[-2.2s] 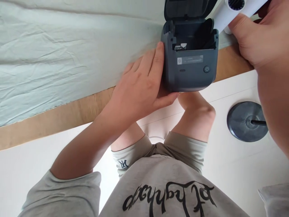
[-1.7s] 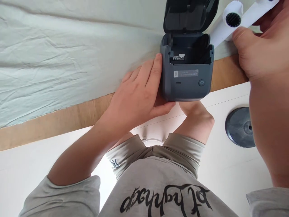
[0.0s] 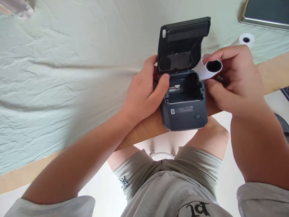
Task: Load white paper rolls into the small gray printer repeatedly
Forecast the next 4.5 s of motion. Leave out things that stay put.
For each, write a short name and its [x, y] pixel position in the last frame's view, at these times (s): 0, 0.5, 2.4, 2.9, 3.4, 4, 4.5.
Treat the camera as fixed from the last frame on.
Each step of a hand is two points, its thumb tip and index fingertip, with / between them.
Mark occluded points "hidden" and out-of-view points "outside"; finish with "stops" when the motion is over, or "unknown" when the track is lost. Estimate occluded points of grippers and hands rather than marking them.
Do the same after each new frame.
white paper roll with wide black core: [209, 68] [210, 69] [180, 91] hidden hidden hidden hidden
left hand: [169, 73]/[164, 61] [169, 73]/[163, 59] [172, 71]/[173, 54] unknown
right hand: [196, 88]/[200, 66] [193, 88]/[201, 66] [185, 92]/[187, 96] [201, 102]/[203, 68] [203, 79]/[198, 53] [184, 94]/[176, 75] [194, 74]/[186, 71]

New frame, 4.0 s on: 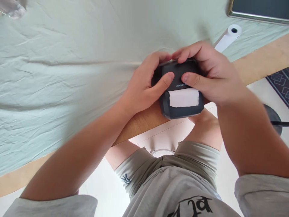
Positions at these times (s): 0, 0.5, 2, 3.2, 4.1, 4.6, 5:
small gray label printer: [182, 87] [181, 87] [182, 83] [185, 75] [178, 74] [178, 74] [177, 72]
left hand: [170, 73]/[174, 64] [170, 72]/[154, 86] [183, 113]/[170, 68] [195, 102]/[171, 63] [178, 103]/[162, 61] [180, 104]/[157, 61] [179, 102]/[159, 63]
right hand: [181, 80]/[172, 66] [188, 63]/[181, 63] [188, 51]/[192, 55] [205, 73]/[195, 57] [195, 54]/[197, 52] unknown

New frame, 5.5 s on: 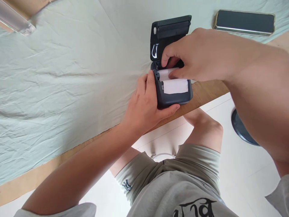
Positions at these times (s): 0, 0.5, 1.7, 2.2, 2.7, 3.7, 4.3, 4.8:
white paper roll with wide black core: [170, 75] hidden [198, 66] stops
white paper roll with narrow core: [218, 46] [218, 46] hidden [214, 45] [216, 47] [205, 49] [203, 51] [209, 47]

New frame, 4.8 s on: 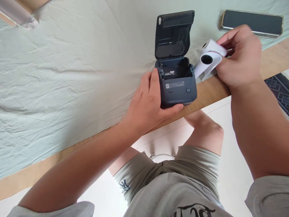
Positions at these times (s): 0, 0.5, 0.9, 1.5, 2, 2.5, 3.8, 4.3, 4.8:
small gray label printer: [176, 77] [176, 76] [176, 77] [176, 77] [176, 79] [176, 77] [175, 65] stops
white paper roll with narrow core: [214, 48] [201, 41] [175, 60] [175, 57] [174, 66] [180, 50] [185, 90] [183, 96] [178, 96]
left hand: [177, 106]/[159, 71] [175, 105]/[160, 70] [177, 105]/[161, 71] [177, 105]/[158, 70] [177, 106]/[161, 71] [177, 105]/[160, 70] [189, 103]/[189, 74] [193, 112]/[190, 86] [185, 102]/[182, 85]
right hand: [200, 56]/[213, 49] [189, 49]/[196, 40] [179, 61]/[177, 58] [173, 58]/[178, 54] [172, 73]/[182, 66] [174, 64]/[184, 55] [175, 101]/[200, 98] [224, 87]/[221, 96] [178, 104]/[183, 98]

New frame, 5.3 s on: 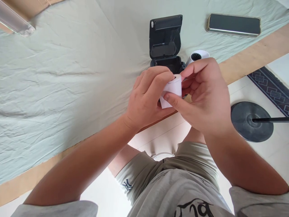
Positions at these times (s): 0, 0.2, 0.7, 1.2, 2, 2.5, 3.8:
small gray label printer: [167, 62] [167, 62] [167, 62] [169, 74] [170, 77] stops
white paper roll with narrow core: [171, 91] [172, 91] [227, 69] [211, 73] [167, 71] [171, 76] hidden
left hand: [180, 97]/[180, 82] [176, 98]/[180, 81] [180, 113]/[176, 68] [166, 93]/[162, 67] [166, 85]/[156, 67] [165, 85]/[155, 68] [167, 85]/[168, 74]
right hand: [161, 96]/[178, 82] [162, 96]/[180, 80] [216, 68]/[220, 63] [205, 78]/[207, 63] [170, 67]/[169, 69] [186, 89]/[179, 82] [183, 84]/[170, 70]

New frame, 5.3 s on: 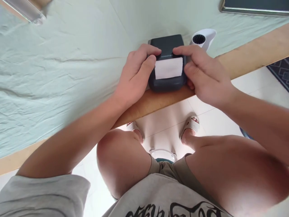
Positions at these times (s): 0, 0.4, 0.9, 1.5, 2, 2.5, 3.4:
left hand: [160, 56]/[163, 58] [149, 65]/[160, 56] [158, 69]/[166, 60] [160, 72]/[153, 60] [169, 96]/[157, 53] [167, 96]/[151, 52] [166, 100]/[150, 50]
right hand: [184, 66]/[169, 55] [185, 72]/[166, 68] [189, 78]/[168, 64] [189, 45]/[180, 42] [177, 48]/[170, 44] [175, 54]/[171, 39] [185, 53]/[169, 41]

